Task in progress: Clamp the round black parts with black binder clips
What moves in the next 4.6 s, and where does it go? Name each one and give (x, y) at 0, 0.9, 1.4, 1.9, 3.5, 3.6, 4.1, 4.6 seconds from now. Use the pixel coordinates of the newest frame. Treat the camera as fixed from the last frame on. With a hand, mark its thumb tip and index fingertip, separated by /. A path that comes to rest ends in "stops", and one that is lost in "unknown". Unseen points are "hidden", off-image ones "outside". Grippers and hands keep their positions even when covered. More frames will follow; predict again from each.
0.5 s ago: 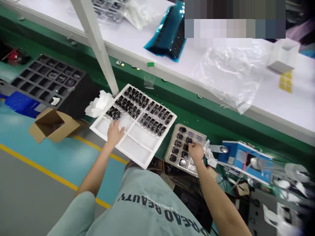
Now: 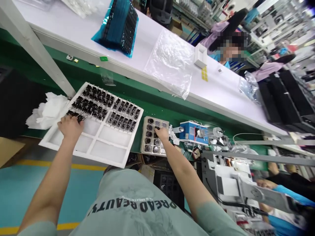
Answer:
black parts with binder clips: (75, 117) (86, 137) (128, 147) (165, 153) (167, 155) (168, 158) (167, 164) (165, 164)
left hand: (82, 122)/(77, 119) (87, 135)/(87, 137) (129, 143)/(130, 147) (164, 150)/(159, 147) (164, 159)/(161, 148) (164, 161)/(161, 150) (162, 170)/(162, 157) (161, 173)/(162, 160)
right hand: (156, 129)/(159, 132) (157, 132)/(161, 132) (154, 134)/(152, 137) (171, 155)/(163, 160) (173, 153)/(166, 150) (176, 152)/(169, 152) (169, 158)/(165, 159) (168, 158)/(162, 158)

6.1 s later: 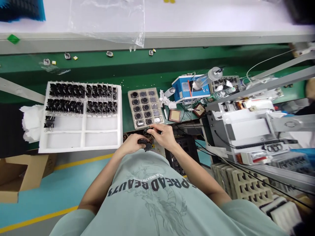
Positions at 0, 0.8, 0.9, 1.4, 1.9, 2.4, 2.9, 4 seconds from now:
black parts with binder clips: (145, 138) (153, 134) (161, 134) (170, 128) (169, 129) (143, 137) (142, 131) (148, 123)
round black part: hidden (157, 135) (165, 135) (188, 129) (181, 128) (157, 118) (157, 119) hidden
left hand: (145, 146)/(150, 142) (155, 137)/(153, 133) (162, 136)/(161, 133) (170, 125)/(171, 126) (168, 127)/(168, 127) (147, 135)/(145, 135) (147, 131)/(144, 131) (152, 125)/(149, 121)
right hand: (148, 130)/(148, 128) (155, 141)/(157, 129) (164, 139)/(164, 130) (185, 130)/(189, 126) (182, 127)/(180, 125) (159, 118)/(156, 116) (160, 119)/(157, 119) (153, 124)/(150, 125)

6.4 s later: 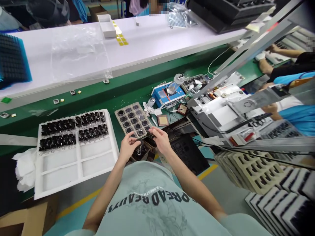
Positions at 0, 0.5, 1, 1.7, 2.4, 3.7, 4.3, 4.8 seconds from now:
black parts with binder clips: (138, 147) (145, 144) (152, 138) (141, 121) (127, 115) hidden hidden hidden
black parts with binder clips: (103, 130) (103, 130) (103, 130) (103, 130) (103, 130) (123, 135) (130, 134) (133, 137)
left hand: (141, 141)/(135, 132) (140, 134)/(137, 131) (151, 139)/(150, 140) (136, 141)/(137, 144) (115, 152)/(117, 153) (120, 139)/(120, 136) (132, 133)/(127, 131) (138, 136)/(134, 135)
right hand: (152, 131)/(149, 130) (142, 150)/(145, 156) (152, 143)/(151, 136) (143, 122)/(142, 120) (132, 117)/(129, 116) (132, 132)/(133, 137) (133, 140)/(135, 140) (134, 148)/(137, 152)

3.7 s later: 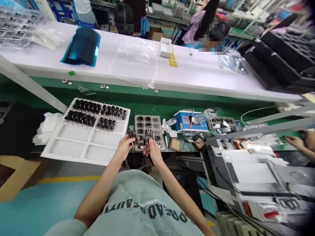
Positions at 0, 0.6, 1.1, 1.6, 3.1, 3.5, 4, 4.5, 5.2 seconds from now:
black parts with binder clips: (140, 137) (147, 139) (149, 143) (145, 149) (144, 163) (167, 160) (166, 158) (146, 161) (137, 149)
round black part: hidden hidden hidden hidden (147, 164) (180, 164) (178, 159) (161, 131) (159, 131)
left hand: (138, 139)/(138, 136) (150, 139)/(146, 135) (154, 144)/(150, 141) (150, 146)/(146, 143) (146, 163)/(144, 159) (168, 156)/(168, 157) (165, 154)/(166, 155) (147, 152)/(150, 157) (141, 149)/(141, 146)
right hand: (151, 138)/(148, 143) (149, 146)/(149, 147) (145, 154)/(145, 159) (148, 160)/(151, 154) (147, 170)/(149, 156) (175, 164)/(178, 161) (175, 159)/(179, 157) (160, 132)/(163, 131) (156, 133)/(157, 135)

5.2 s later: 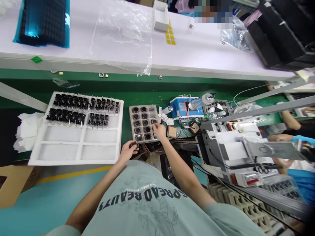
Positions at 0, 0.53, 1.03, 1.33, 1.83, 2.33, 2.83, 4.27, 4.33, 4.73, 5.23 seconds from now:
black parts with binder clips: (103, 121) (103, 121) (103, 121) (103, 121) (99, 119) (135, 145) (147, 143) (145, 155) (144, 155) (147, 158) (141, 153)
left hand: (138, 145)/(137, 142) (145, 141)/(142, 137) (123, 148)/(122, 147) (113, 134)/(112, 130) (104, 121)/(102, 123) (131, 144)/(130, 143) (151, 146)/(145, 141) (146, 161)/(144, 151) (147, 160)/(145, 150) (150, 166)/(152, 154) (141, 154)/(138, 148)
right hand: (152, 125)/(152, 127) (153, 126)/(152, 126) (155, 120)/(152, 119) (153, 129)/(151, 124) (147, 149)/(145, 147) (145, 138)/(141, 144) (151, 146)/(150, 148) (150, 151)/(148, 150) (151, 149)/(149, 148) (148, 155)/(147, 155) (147, 156)/(149, 148)

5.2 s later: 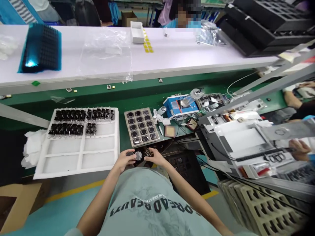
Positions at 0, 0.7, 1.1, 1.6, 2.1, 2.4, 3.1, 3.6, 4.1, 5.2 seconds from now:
black parts with binder clips: (138, 155) (164, 146) (168, 143) (144, 150) (127, 154) (128, 152) (137, 156) (121, 161) (119, 160) (192, 153)
round black part: (147, 153) (180, 144) (192, 145) (155, 115) (146, 114) (147, 114) (146, 110) (147, 111) (147, 115) hidden
left hand: (138, 156)/(135, 151) (163, 143)/(165, 142) (167, 142)/(168, 140) (143, 146)/(146, 146) (127, 147)/(129, 149) (129, 145)/(130, 148) (137, 150)/(137, 152) (122, 153)/(123, 155) (121, 152)/(122, 154) (193, 150)/(193, 149)
right hand: (144, 158)/(147, 150) (176, 144)/(179, 140) (197, 142)/(190, 142) (155, 115)/(152, 114) (148, 114)/(145, 113) (147, 115)/(145, 114) (145, 112)/(147, 111) (147, 111)/(146, 112) (148, 116)/(145, 116) (293, 230)/(291, 231)

